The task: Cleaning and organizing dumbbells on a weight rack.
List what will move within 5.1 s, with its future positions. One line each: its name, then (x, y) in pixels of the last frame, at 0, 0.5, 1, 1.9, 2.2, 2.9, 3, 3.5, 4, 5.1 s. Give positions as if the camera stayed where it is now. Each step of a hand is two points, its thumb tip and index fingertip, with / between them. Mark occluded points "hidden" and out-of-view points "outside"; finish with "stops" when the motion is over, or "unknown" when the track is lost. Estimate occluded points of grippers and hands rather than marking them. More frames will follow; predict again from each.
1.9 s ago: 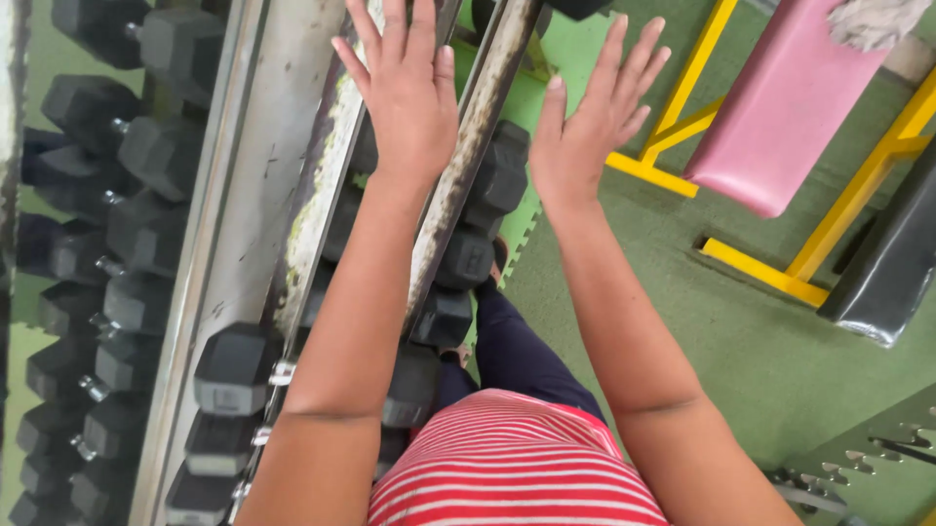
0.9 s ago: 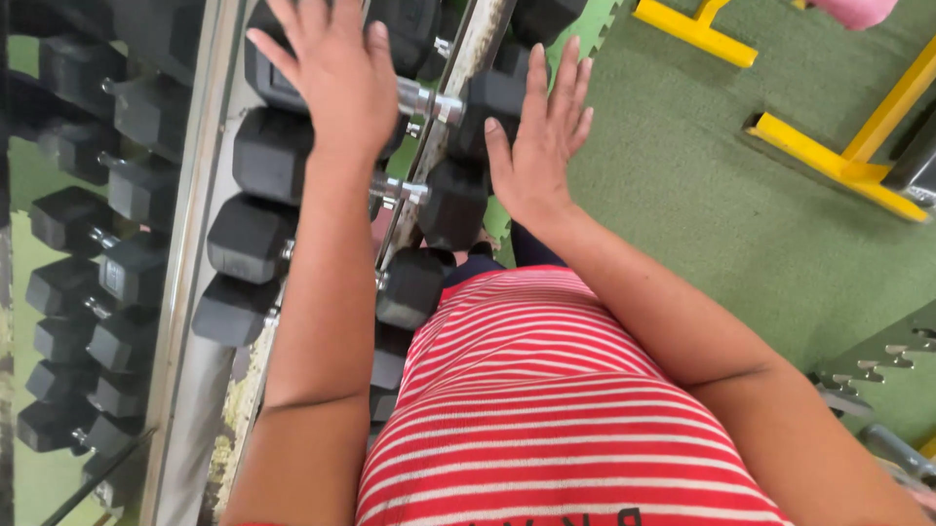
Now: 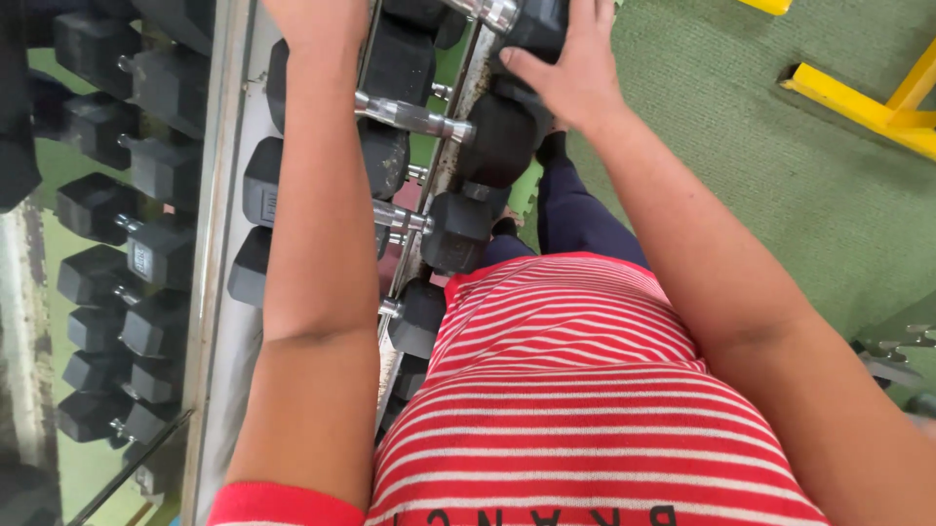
black hex dumbbell with chrome handle: (468, 4) outside outside outside outside outside outside outside outside outside
right hand: (511, 56)/outside outside outside outside outside outside outside outside outside outside

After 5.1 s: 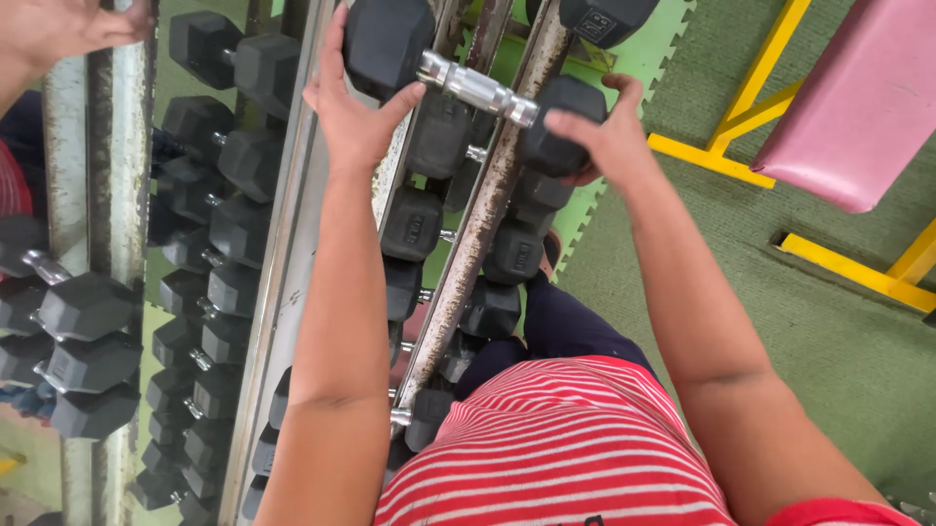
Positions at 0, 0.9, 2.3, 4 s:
black hex dumbbell with chrome handle: (477, 88) (488, 52) (488, 32) (494, 22)
left hand: (422, 95)/(341, 11) (453, 7)/outside outside unknown
right hand: (551, 116)/(608, 76) (564, 93)/(636, 43) (603, 32)/outside (598, 18)/outside

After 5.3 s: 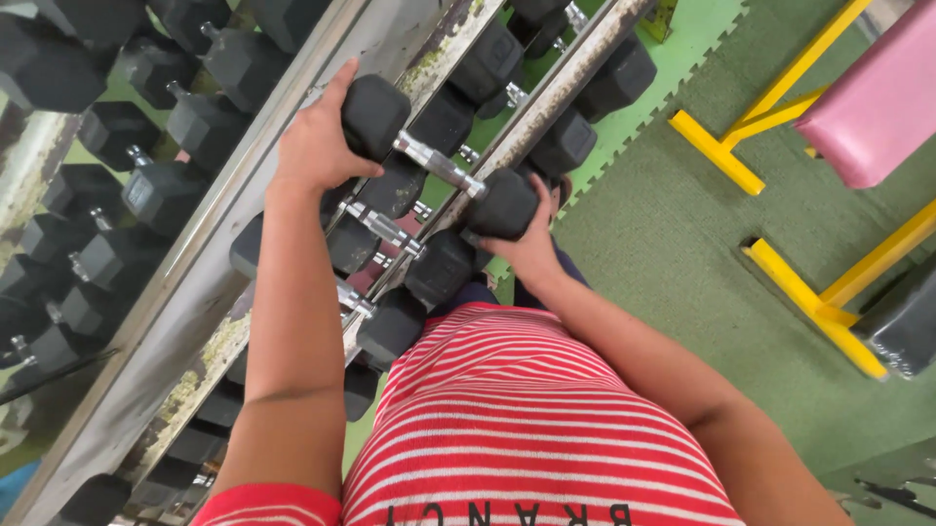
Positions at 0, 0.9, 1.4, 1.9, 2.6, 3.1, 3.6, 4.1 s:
black hex dumbbell with chrome handle: (439, 164) (489, 104) (512, 72) outside outside outside outside outside
left hand: (374, 179)/(347, 59) (436, 88)/outside (480, 39)/outside outside outside outside outside (501, 56)/outside
right hand: (479, 249)/(530, 180) (595, 125)/(540, 174) (545, 164)/(568, 132) (637, 52)/(612, 75) outside outside outside (596, 65)/(573, 76)

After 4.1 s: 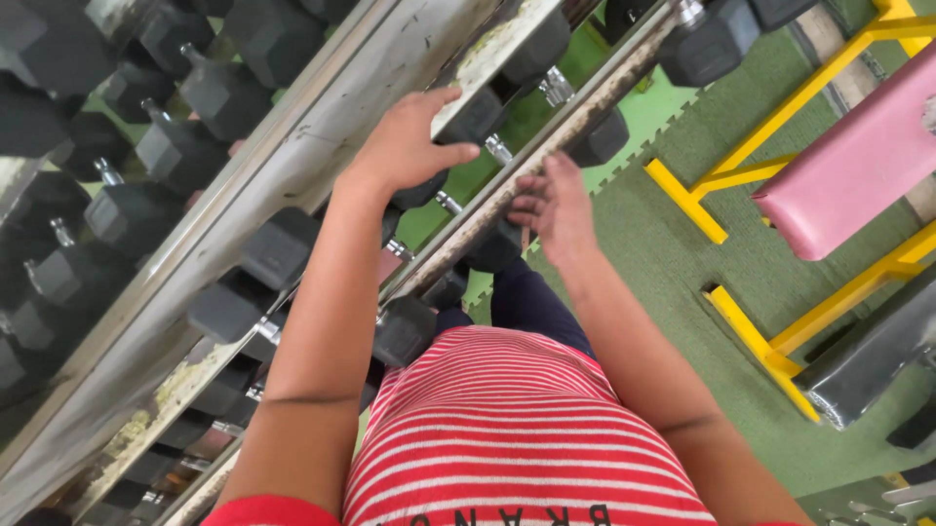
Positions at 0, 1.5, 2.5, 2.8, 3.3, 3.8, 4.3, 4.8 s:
black hex dumbbell with chrome handle: (341, 289) (356, 284) (539, 88) (586, 45) (598, 37) stops
left hand: (471, 152)/(456, 87) (308, 270)/(289, 192) (512, 47)/outside outside outside outside (402, 112)/(359, 38) (266, 258)/(220, 218)
right hand: (564, 159)/(545, 156) (408, 328)/(426, 292) (593, 146)/(608, 139) (642, 105)/(642, 97) (648, 102)/(644, 79) (643, 103)/(657, 89) (509, 205)/(556, 184) (397, 346)/(434, 303)

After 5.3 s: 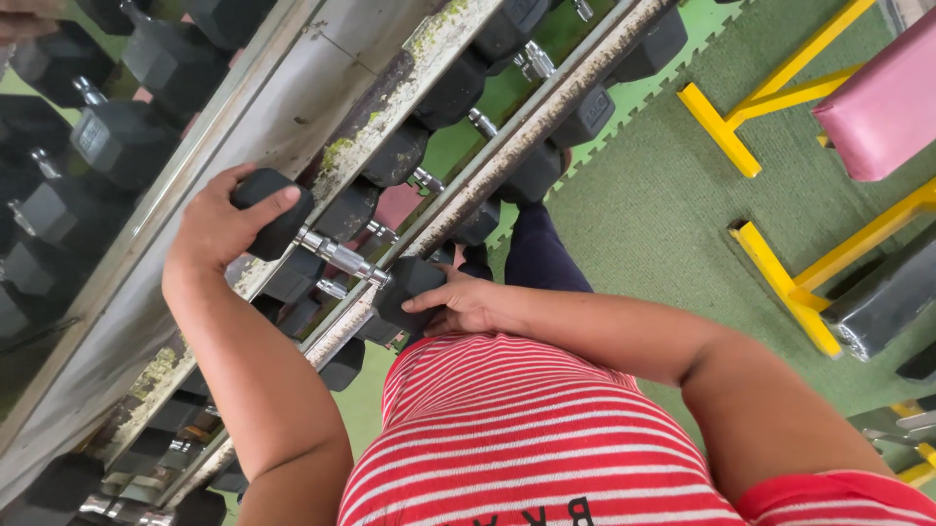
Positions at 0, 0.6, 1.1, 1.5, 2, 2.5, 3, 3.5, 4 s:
black hex dumbbell with chrome handle: (341, 256) (395, 202) (569, 8) outside outside outside outside stops
left hand: (292, 197)/(255, 171) (361, 126)/(329, 111) outside outside outside outside (672, 117)/(731, 17) (675, 193)/(749, 107) (864, 218)/outside
right hand: (412, 310)/(419, 271) (456, 259)/(443, 246) (612, 99)/(621, 77) (684, 19)/(692, 6) (682, 21)/(688, 9) (665, 36)/(689, 28) (651, 141)/(703, 100) (668, 174)/(729, 121) (879, 181)/outside

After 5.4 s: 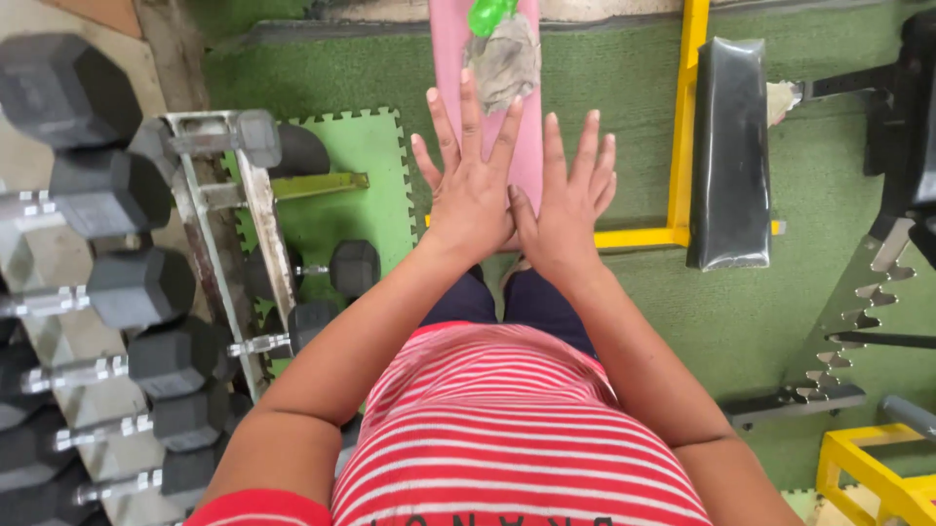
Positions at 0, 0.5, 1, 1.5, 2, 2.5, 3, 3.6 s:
green spray bottle with white nozzle: (491, 15) (491, 15) (514, 0) (480, 123) (439, 307) (407, 481) (407, 520) (322, 506)
gray cleaning rag: (502, 66) (502, 66) (518, 57) (538, 162) (546, 190) (417, 393) (354, 509) (196, 525)
left hand: (510, 193)/(516, 104) (508, 73)/outside outside (498, 96)/(464, 88) (448, 315)/(408, 301) outside/(357, 525) outside outside
right hand: (517, 195)/(556, 123) (508, 114)/(534, 50) (498, 102)/(502, 56) (542, 147)/(525, 133) (575, 177)/(512, 172) (405, 427)/(376, 415) outside outside

